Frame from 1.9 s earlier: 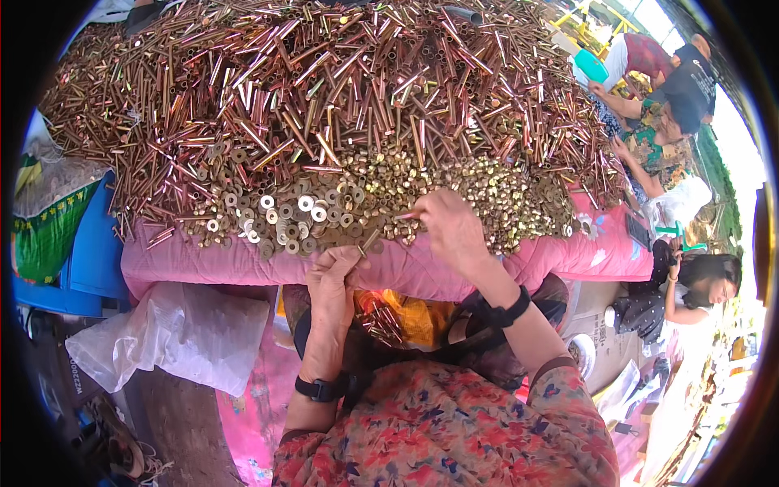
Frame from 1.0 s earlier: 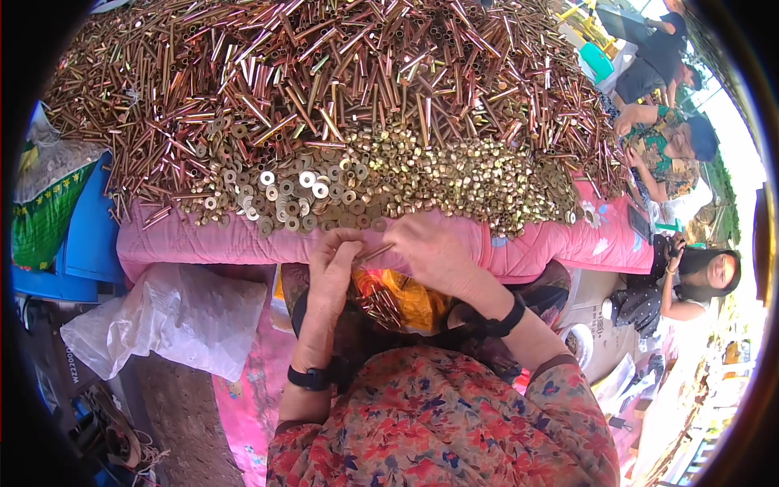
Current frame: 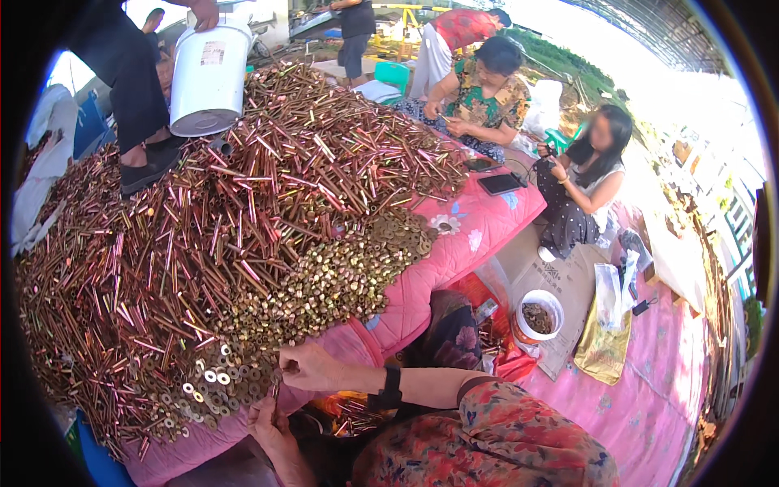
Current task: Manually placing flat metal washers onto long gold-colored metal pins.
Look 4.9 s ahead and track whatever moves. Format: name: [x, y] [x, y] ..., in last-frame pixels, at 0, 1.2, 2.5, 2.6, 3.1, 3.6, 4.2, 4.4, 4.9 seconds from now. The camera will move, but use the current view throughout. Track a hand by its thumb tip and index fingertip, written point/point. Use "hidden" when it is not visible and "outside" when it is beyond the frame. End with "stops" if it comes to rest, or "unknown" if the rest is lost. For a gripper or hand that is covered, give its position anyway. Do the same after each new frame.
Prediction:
gold metal pin: [275, 392] [292, 394] [314, 401] [310, 406] [314, 404] hidden hidden hidden hidden
copper-colored metal sleeve: [275, 391] [292, 394] [317, 399] [311, 404] [316, 402] hidden hidden hidden hidden
left hand: [266, 400]/[267, 408] [282, 396]/[282, 385] [303, 403]/[300, 407] [303, 405]/[300, 410] [300, 406]/[300, 408] [209, 344]/[202, 332] [211, 353]/[201, 345] [207, 343]/[196, 333] [203, 320]/[200, 322]
right hand: [286, 376]/[289, 367] [302, 383]/[302, 378] [321, 391]/[329, 384] [319, 392]/[325, 392] [313, 392]/[332, 388] [319, 368]/[333, 365] [271, 310]/[279, 307] [259, 282]/[268, 275] [257, 311]/[260, 302]

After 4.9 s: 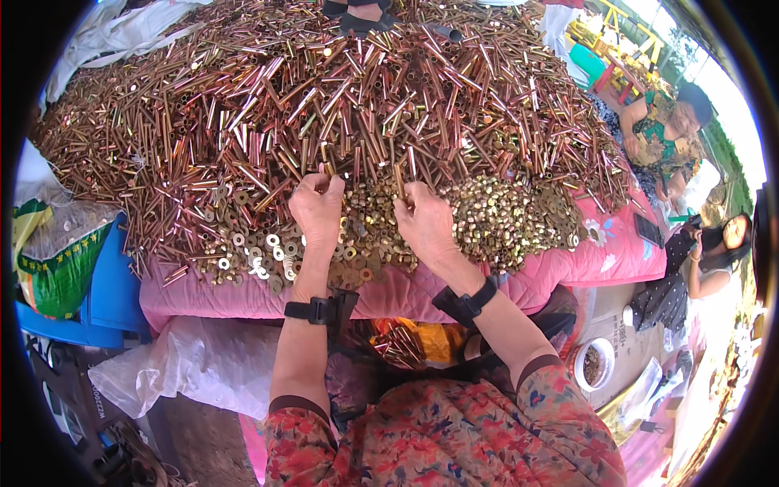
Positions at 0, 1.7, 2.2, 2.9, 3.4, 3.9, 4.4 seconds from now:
gold metal pin: [399, 184] [345, 289] [344, 286] [370, 322] [348, 298] [365, 296] [392, 303]
copper-colored metal sleeve: hidden hidden [376, 263] [388, 312] [348, 298] [365, 296] [394, 300]
small gold nut: hidden hidden hidden hidden hidden [400, 259] [413, 289]
left hand: [334, 180]/[327, 180] [335, 302]/[337, 304] [331, 296]/[331, 297] [363, 308]/[369, 310] [337, 307]/[340, 307] [356, 298]/[356, 302] [378, 299]/[382, 302]
right hand: [401, 201]/[409, 194] [357, 205]/[357, 198] [408, 261]/[397, 250] [418, 308]/[409, 299] [400, 263]/[400, 255] [406, 264]/[405, 255] [420, 292]/[412, 284]

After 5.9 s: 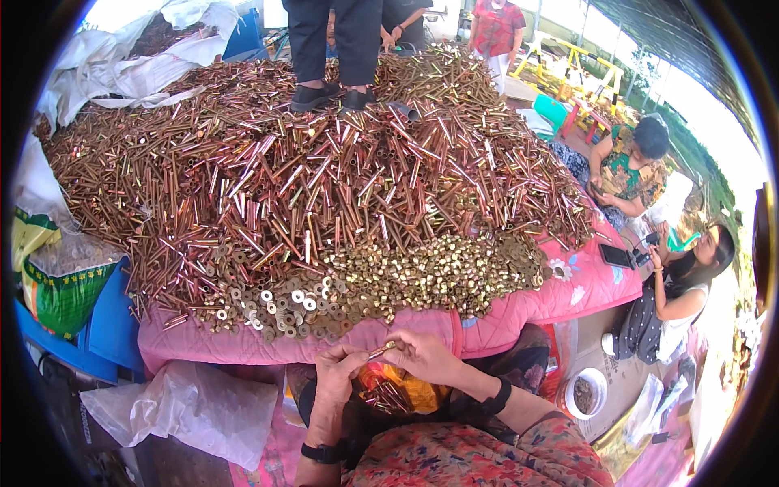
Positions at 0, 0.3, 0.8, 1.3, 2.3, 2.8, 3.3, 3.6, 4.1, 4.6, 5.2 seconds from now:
gold metal pin: hidden hidden hidden hidden hidden [294, 283] [341, 328] [340, 330] [358, 339] stops
left hand: [364, 355]/[363, 356] [364, 353]/[363, 355] [364, 356]/[364, 357] [373, 362]/[374, 361] [289, 233]/[283, 236] [291, 291]/[296, 290] [333, 338]/[336, 342] [335, 338]/[339, 341] [352, 339]/[359, 340] [358, 340]/[369, 345] [355, 338]/[369, 345]
right hand: [388, 352]/[392, 346] [389, 350]/[392, 346] [386, 353]/[392, 353] [388, 356]/[400, 359] [384, 343]/[391, 342] [360, 320]/[357, 310] [363, 326]/[360, 317] [365, 314]/[365, 308] [368, 324]/[367, 320] [375, 324]/[371, 321] [375, 312]/[369, 308]

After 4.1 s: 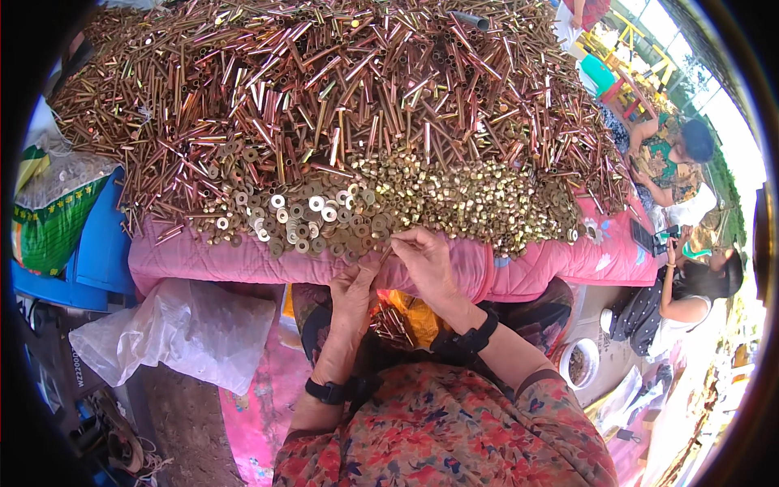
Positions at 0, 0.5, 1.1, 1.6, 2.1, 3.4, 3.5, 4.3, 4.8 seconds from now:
gold metal pin: [381, 262] [389, 265] [388, 262] [372, 252] [365, 239] [350, 294] [353, 286] [382, 262] [400, 273]
flat metal washer: [392, 241] [394, 241] [394, 237] [368, 256] hidden hidden hidden hidden hidden
copper-colored metal sleeve: hidden hidden hidden hidden hidden [356, 292] [356, 284] [384, 259] [405, 270]
left hand: [374, 261]/[381, 263] [380, 263]/[391, 270] [378, 261]/[393, 271] [366, 255]/[379, 262] [353, 248]/[359, 253] [340, 260]/[359, 265] [348, 264]/[363, 268] [368, 269]/[368, 266] [388, 276]/[389, 275]
right hand: [393, 246]/[393, 240] [401, 246]/[397, 242] [406, 233]/[398, 227] [402, 207]/[401, 205] [422, 180]/[416, 172] [383, 287]/[371, 277] [376, 281]/[366, 272] [414, 245]/[404, 240] [427, 266]/[421, 252]

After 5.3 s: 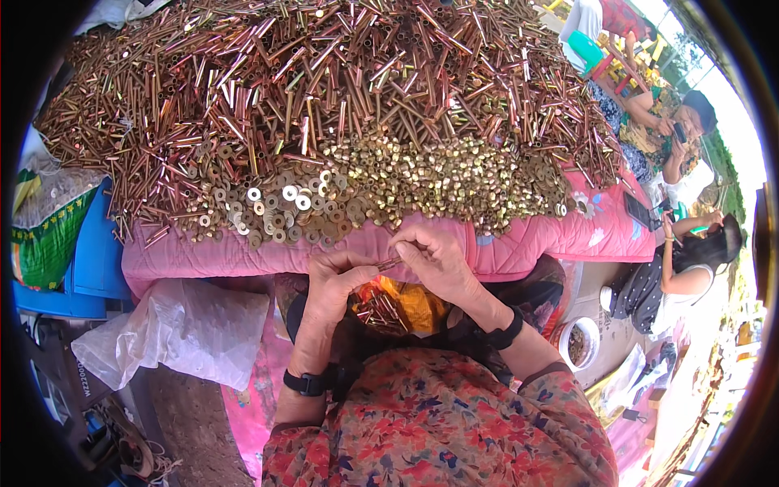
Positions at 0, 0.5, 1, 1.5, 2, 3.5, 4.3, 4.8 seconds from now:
gold metal pin: hidden hidden hidden hidden hidden [294, 175] [327, 234] [351, 252]
flat metal washer: hidden hidden hidden hidden hidden hidden [338, 215] [354, 247]
left hand: [373, 268]/[373, 265] [366, 268]/[369, 265] [372, 269]/[374, 264] [339, 180]/[339, 177] [314, 115]/[304, 119] [280, 193]/[287, 183] [311, 251]/[313, 246] [350, 252]/[355, 254]
right hand: [399, 252]/[394, 247] [394, 263]/[401, 254] [397, 262]/[409, 262] [402, 249]/[417, 253] [401, 242]/[412, 246] [360, 175]/[359, 166] [351, 232]/[353, 226] [377, 238]/[372, 224]

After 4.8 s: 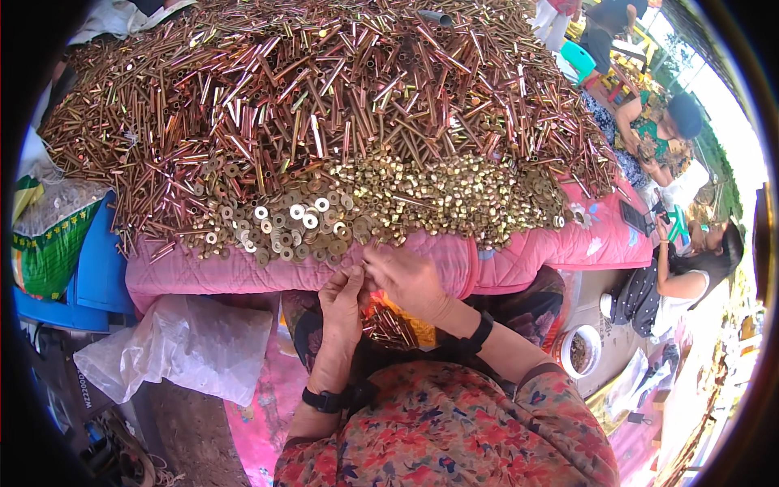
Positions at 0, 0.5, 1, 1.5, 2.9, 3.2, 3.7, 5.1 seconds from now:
gold metal pin: [359, 268] [360, 248] [365, 275] [363, 263] [377, 282] [380, 285] [382, 285] [394, 294]
copper-colored metal sleeve: hidden [394, 226] [378, 267] [365, 261] [377, 282] [380, 285] [382, 285] [397, 294]
left hand: [359, 268]/[363, 270] [346, 264]/[350, 261] [360, 278]/[360, 267] [353, 272]/[353, 275] [371, 278]/[364, 284] [363, 281]/[358, 284] [359, 287]/[360, 282] [383, 296]/[381, 297]
right hand: [385, 255]/[380, 241] [419, 229]/[410, 221] [411, 263]/[402, 252] [393, 251]/[401, 243] [406, 273]/[404, 265] [399, 272]/[409, 278] [398, 290]/[407, 291] [408, 297]/[414, 292]

